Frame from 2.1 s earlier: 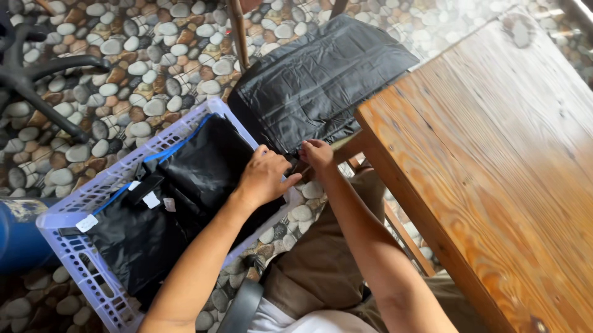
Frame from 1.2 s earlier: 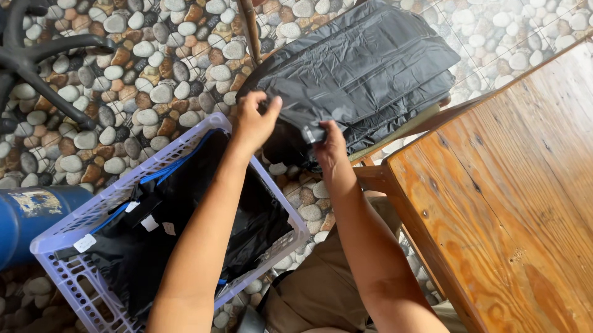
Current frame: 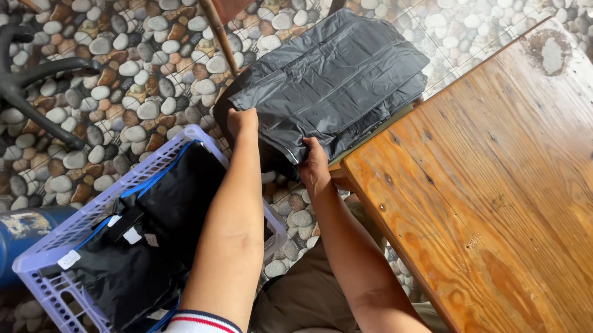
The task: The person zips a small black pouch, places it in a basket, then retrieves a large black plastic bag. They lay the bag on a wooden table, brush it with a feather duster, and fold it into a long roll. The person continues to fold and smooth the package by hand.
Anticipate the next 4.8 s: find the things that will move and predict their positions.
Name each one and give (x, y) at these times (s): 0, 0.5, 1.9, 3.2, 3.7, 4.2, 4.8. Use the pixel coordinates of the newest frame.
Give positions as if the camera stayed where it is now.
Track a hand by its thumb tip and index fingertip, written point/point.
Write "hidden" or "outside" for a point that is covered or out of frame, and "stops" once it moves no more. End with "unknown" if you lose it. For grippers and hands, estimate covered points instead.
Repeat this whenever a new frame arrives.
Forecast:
large black plastic bag: (326, 83) (329, 86) (330, 80) (200, 135) (127, 130) (468, 171) outside
left hand: (252, 111)/(236, 111) (251, 101)/(240, 100) (258, 88)/(232, 99) (51, 174)/(20, 135) unknown
right hand: (301, 137)/(303, 139) (301, 140)/(311, 145) (304, 131)/(303, 135) (291, 137)/(294, 137) (304, 83)/(309, 66) outside outside

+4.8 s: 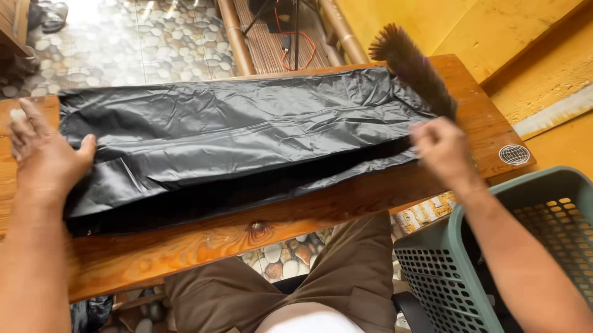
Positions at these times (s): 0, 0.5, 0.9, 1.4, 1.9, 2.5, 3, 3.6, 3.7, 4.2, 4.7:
feather duster with green handle: (426, 83) (424, 91) (427, 68) (352, 128) (222, 170) (372, 106) (370, 110) (297, 122) (353, 102) (453, 88) (451, 67)
left hand: (92, 137)/(31, 100) (247, 212)/(244, 187) (253, 200)/(251, 182) (238, 212)/(221, 182) (187, 212)/(147, 185) (189, 213)/(150, 191) (186, 213)/(148, 191) (185, 213)/(149, 192) (186, 214)/(149, 193) (149, 204)/(126, 192) (163, 244)/(147, 181)
right hand: (414, 134)/(417, 141) (454, 155)/(465, 150) (431, 146)/(444, 127) (394, 189)/(397, 163) (319, 211)/(307, 179) (412, 183)/(418, 158) (418, 191)/(418, 161) (363, 193)/(356, 167) (408, 179)/(403, 152) (471, 144)/(486, 143) (409, 162)/(407, 113)

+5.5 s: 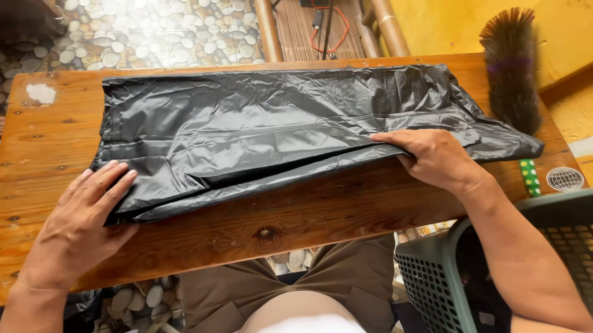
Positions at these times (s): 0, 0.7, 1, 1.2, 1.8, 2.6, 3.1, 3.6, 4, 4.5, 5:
large black plastic bag: (283, 134) (293, 141) (287, 142) (283, 137) (266, 123) (258, 136) (271, 136) (289, 136) stops
feather duster with green handle: (514, 97) (514, 97) (514, 97) (514, 97) (514, 97) (514, 97) (529, 91) (533, 71) (318, 148) (401, 126) (257, 186)
left hand: (133, 223)/(132, 175) (129, 206)/(125, 162) (128, 191)/(138, 183) (105, 179)/(95, 165) (77, 110)/(74, 112) (112, 98)/(112, 119) unknown
right hand: (400, 151)/(371, 137) (423, 148)/(393, 132) (426, 140)/(397, 127) (432, 125)/(412, 109) (354, 39)/(364, 28) (425, 93)/(439, 75) (513, 135)/(538, 126) (517, 120)/(527, 115) (370, 221)/(357, 186) (431, 210)/(433, 183) (339, 251)/(324, 212)

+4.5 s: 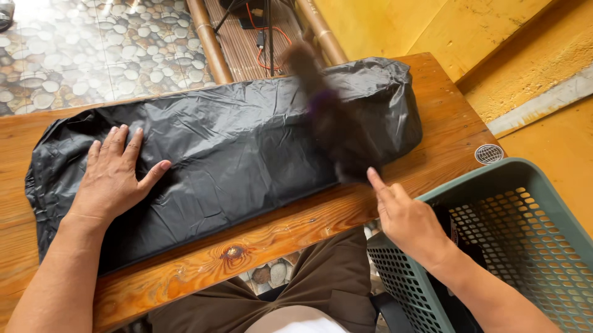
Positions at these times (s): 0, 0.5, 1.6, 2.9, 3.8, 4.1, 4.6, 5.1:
large black plastic bag: (232, 159) (232, 159) (232, 159) (232, 159) (247, 153) stops
feather duster with green handle: (338, 130) (207, 207) (312, 122) (433, 81) (415, 87) stops
left hand: (165, 166)/(139, 132) (82, 181)/(42, 155) (71, 182)/(42, 158) (73, 183)/(44, 158) (87, 154)/(67, 171) (81, 151)/(79, 159) (62, 152)/(71, 161) (53, 160)/(47, 165)
right hand: (386, 202)/(384, 177) (309, 256)/(289, 221) (369, 203)/(360, 177) (446, 126)/(455, 114) (385, 91)/(386, 97) (391, 93)/(389, 95) (393, 96)/(392, 99) (390, 108)/(388, 106)

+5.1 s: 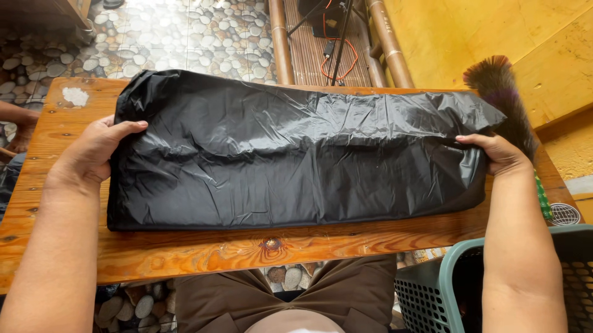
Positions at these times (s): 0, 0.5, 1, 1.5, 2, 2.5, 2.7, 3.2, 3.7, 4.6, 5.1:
large black plastic bag: (304, 155) (305, 122) (284, 168) (295, 175) (295, 175) (295, 175) (298, 168) (303, 167) (296, 157) (314, 145) (321, 153)
left hand: (146, 124)/(140, 127) (113, 90)/(107, 71) (90, 178)/(103, 164) (79, 180)/(89, 152) (257, 232)/(253, 182) (261, 250)/(262, 202) (254, 233)/(255, 205) (189, 252)/(195, 196) (128, 234)/(123, 177) (151, 140)/(153, 143) (143, 138)/(138, 137)
right hand: (457, 140)/(455, 137) (470, 115)/(472, 100) (496, 146)/(482, 135) (542, 118)/(541, 109) (354, 178)/(355, 145) (346, 242)/(339, 185) (356, 236)/(334, 192) (368, 207)/(340, 189) (362, 176)/(358, 165) (406, 155)/(414, 144) (442, 145)/(441, 138)

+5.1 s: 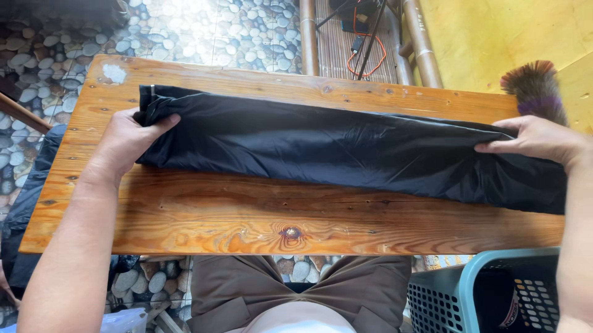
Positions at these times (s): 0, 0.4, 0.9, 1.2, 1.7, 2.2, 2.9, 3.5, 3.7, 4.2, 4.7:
large black plastic bag: (347, 148) (334, 137) (327, 138) (326, 139) (320, 143) (319, 140) (316, 143) (316, 145) (316, 144) (310, 143) (308, 144)
left hand: (178, 118)/(173, 117) (180, 121)/(171, 119) (198, 116)/(198, 83) (248, 117)/(240, 102) (234, 108)/(225, 107) (335, 116)/(313, 105) (320, 106)/(306, 109) stops
right hand: (477, 150)/(476, 143) (459, 126)/(479, 110) (451, 119)/(463, 114) (446, 119)/(442, 108) (442, 109)/(446, 114) (436, 110)/(442, 110) (449, 108)/(458, 118) (355, 140)/(358, 116) (397, 131)/(403, 111) (457, 125)/(468, 113) (457, 125)/(466, 115)

